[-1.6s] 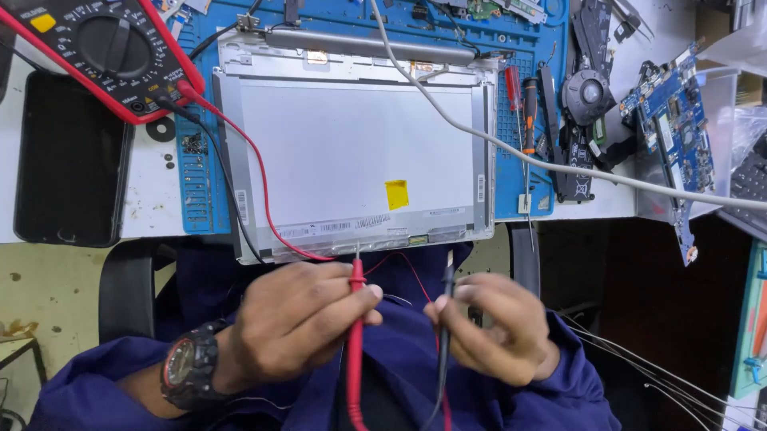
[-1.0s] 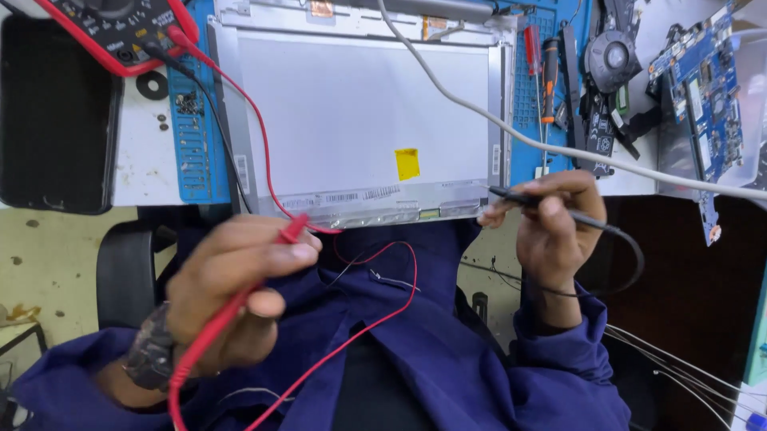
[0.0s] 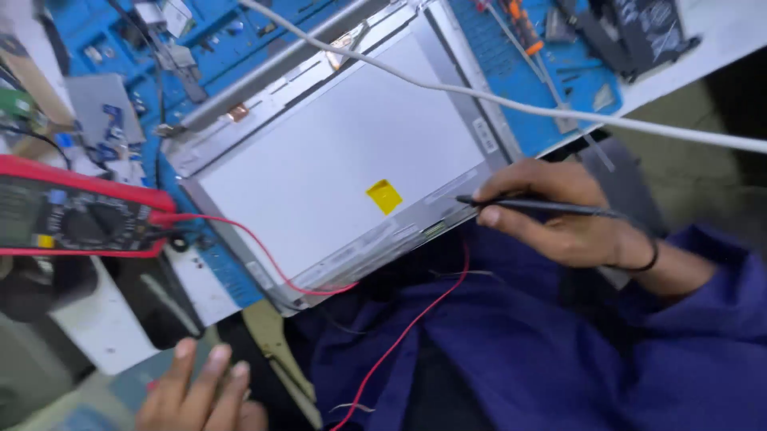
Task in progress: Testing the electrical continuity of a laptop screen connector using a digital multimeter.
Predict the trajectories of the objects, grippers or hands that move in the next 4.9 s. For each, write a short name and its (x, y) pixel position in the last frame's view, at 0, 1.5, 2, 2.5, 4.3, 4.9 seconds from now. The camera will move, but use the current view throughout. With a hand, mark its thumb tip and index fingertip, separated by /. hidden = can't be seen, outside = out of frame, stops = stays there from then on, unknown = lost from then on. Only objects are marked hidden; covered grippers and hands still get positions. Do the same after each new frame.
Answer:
red test probe: hidden hidden hidden hidden (253, 381) (262, 419)
black test probe: (537, 205) (532, 190) (521, 183) (519, 191) hidden hidden
right hand: (484, 215)/(480, 196) (489, 194)/(486, 179) (490, 189)/(486, 175) (484, 194)/(484, 180) unknown

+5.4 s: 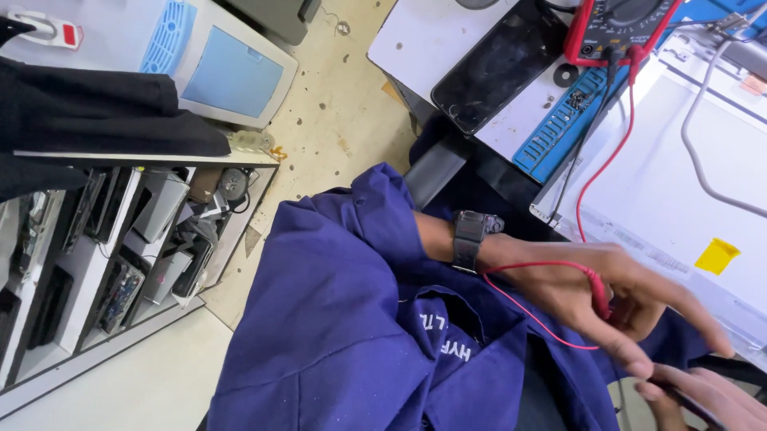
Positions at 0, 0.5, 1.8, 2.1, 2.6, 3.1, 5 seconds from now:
red test probe: (599, 299) (610, 281) (590, 252) (594, 278) (561, 396) (561, 313) (655, 287)
black test probe: (689, 405) (653, 329) hidden (637, 312) (627, 373) outside outside
left hand: (643, 372)/(715, 351) (677, 327)/(665, 345) (663, 298)/(658, 315) (657, 318)/(655, 332) (597, 390)/(623, 394) (645, 292)/(686, 308) (644, 294)/(664, 325)
right hand: (645, 367)/(655, 367) outside/(568, 413) (549, 388)/(543, 318) (625, 351)/(668, 321) (645, 364)/(633, 345) outside outside

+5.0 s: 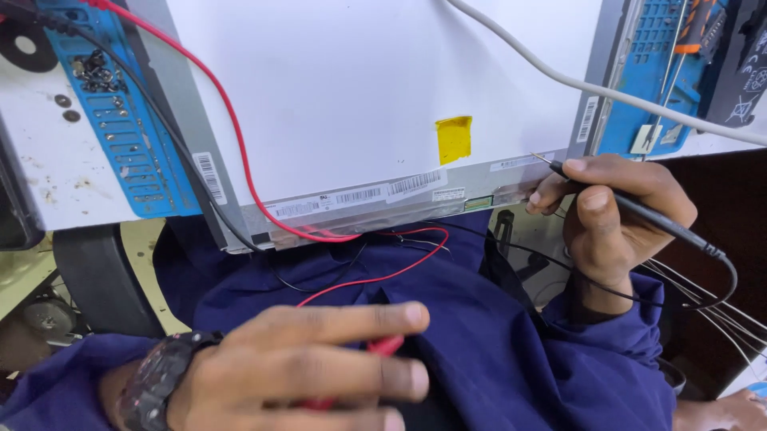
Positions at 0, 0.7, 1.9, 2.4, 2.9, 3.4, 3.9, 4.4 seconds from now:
red test probe: (366, 359) (419, 283) (342, 359) hidden hidden hidden outside outside
black test probe: (629, 205) (580, 263) (561, 268) (590, 266) (576, 266) (573, 262) (569, 255) (567, 256)
left hand: (338, 428)/(393, 420) (450, 266)/(473, 267) (408, 359)/(442, 369) unknown
right hand: (592, 191)/(574, 167) (525, 247)/(548, 232) (526, 253)/(542, 227) (548, 234)/(522, 220) (529, 239)/(507, 230) (532, 237)/(509, 226) (516, 235)/(502, 219) (515, 238)/(503, 221)

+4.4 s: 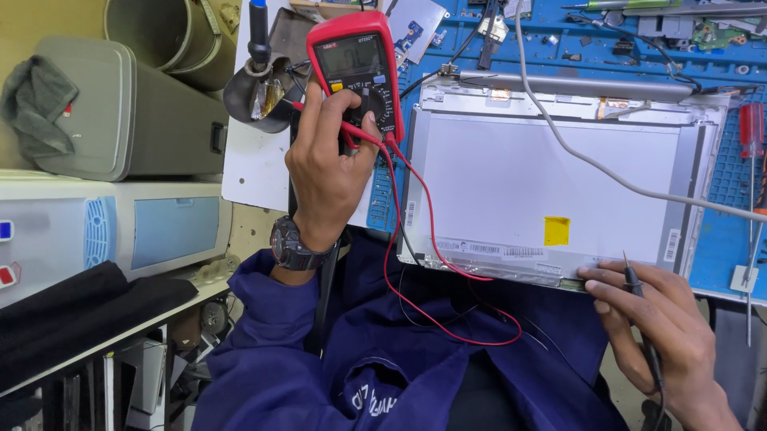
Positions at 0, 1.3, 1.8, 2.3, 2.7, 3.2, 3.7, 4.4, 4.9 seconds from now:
red test probe: (336, 123) (338, 126) (510, 345) (510, 326) (514, 316) (521, 295) (519, 285) (548, 299) (543, 283)
black test probe: (644, 329) (643, 327) (630, 372) (609, 345) (603, 333) (717, 314) (616, 288) (685, 332) (685, 322)
red digital multimeter: (355, 81) (359, 79) (390, 130) stops
left hand: (366, 118)/(357, 104) (373, 113)/(353, 103) (535, 360)/(539, 353) (517, 339)/(530, 338) (519, 330)/(529, 328) (529, 306)/(537, 309) (535, 295)/(530, 300) (566, 297)/(571, 298) (557, 283)/(560, 282)
right hand: (599, 308)/(588, 288) (597, 302)/(587, 284) (612, 388)/(569, 348) (584, 348)/(556, 328) (575, 338)/(553, 321) (703, 316)/(685, 295) (589, 283)/(589, 281) (647, 307)/(672, 297) (624, 306)/(630, 295)

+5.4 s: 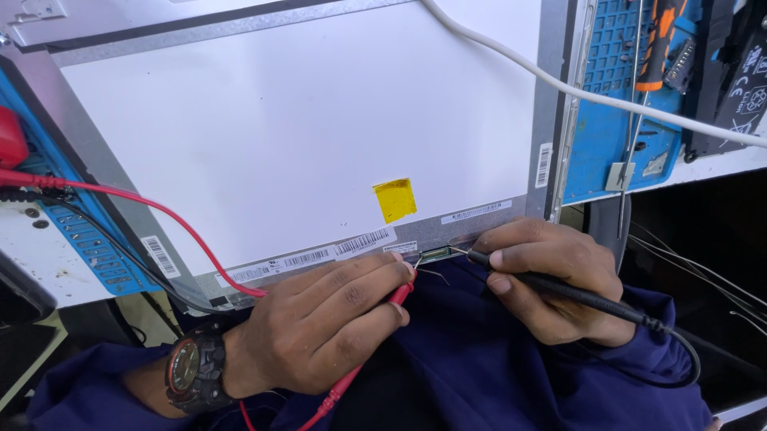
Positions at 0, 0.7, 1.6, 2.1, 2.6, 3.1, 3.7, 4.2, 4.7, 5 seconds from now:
red test probe: (378, 326) (379, 327) (378, 328) (376, 330) (373, 329) (370, 325) (372, 297) (360, 330) (354, 365) (348, 365)
black test probe: (560, 289) (560, 292) (559, 293) (546, 308) (536, 309) (554, 289) (565, 266) (542, 266) (540, 264) (527, 265)
left hand: (403, 311)/(393, 308) (407, 312)/(393, 308) (403, 312)/(389, 311) (393, 312)/(388, 314) (385, 311)/(386, 316) (379, 313)/(383, 313) (366, 314)/(382, 310) (373, 318)/(369, 327) (372, 345)/(371, 345) (364, 336)/(362, 345)
right hand: (495, 277)/(496, 261) (494, 281)/(496, 265) (493, 281)/(496, 267) (476, 285)/(477, 274) (469, 283)/(474, 273) (473, 268)/(481, 262) (490, 268)/(497, 253) (466, 285)/(478, 259) (480, 273)/(470, 252) (468, 271)/(462, 253)

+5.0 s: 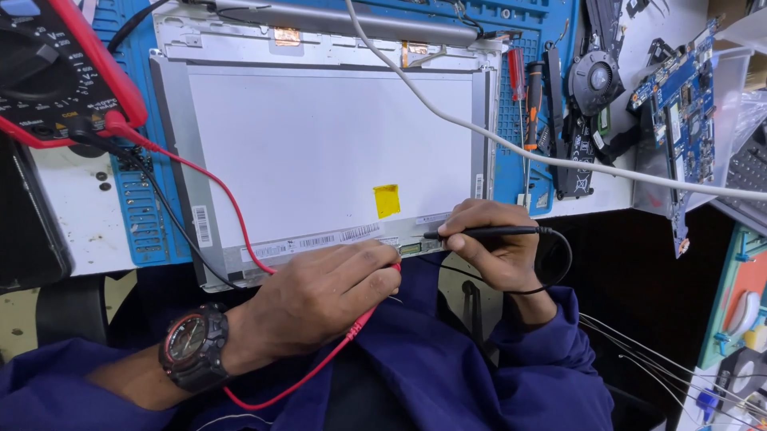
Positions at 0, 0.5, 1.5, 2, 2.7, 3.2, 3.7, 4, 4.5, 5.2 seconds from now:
red test probe: (375, 296) (376, 283) (373, 281) (371, 278) (372, 276) (372, 275) (387, 375) hidden hidden hidden
black test probe: (488, 231) (483, 232) (481, 234) (482, 235) (483, 235) (484, 234) (476, 253) (400, 275) (352, 280) (346, 267)
left hand: (389, 271)/(386, 280) (385, 260)/(379, 274) (384, 257)/(377, 274) (380, 255)/(376, 271) (381, 255)/(375, 272) (381, 253)/(378, 268) (400, 368)/(401, 366) (382, 416)/(390, 410) (370, 394)/(382, 369) (370, 382)/(386, 359)
right hand: (451, 237)/(443, 232) (446, 241)/(444, 240) (444, 241)/(443, 237) (443, 240)/(442, 238) (444, 240)/(442, 239) (447, 240)/(446, 238) (464, 262)/(446, 261) (338, 287)/(382, 307) (334, 281)/(339, 269) (328, 262)/(333, 257)

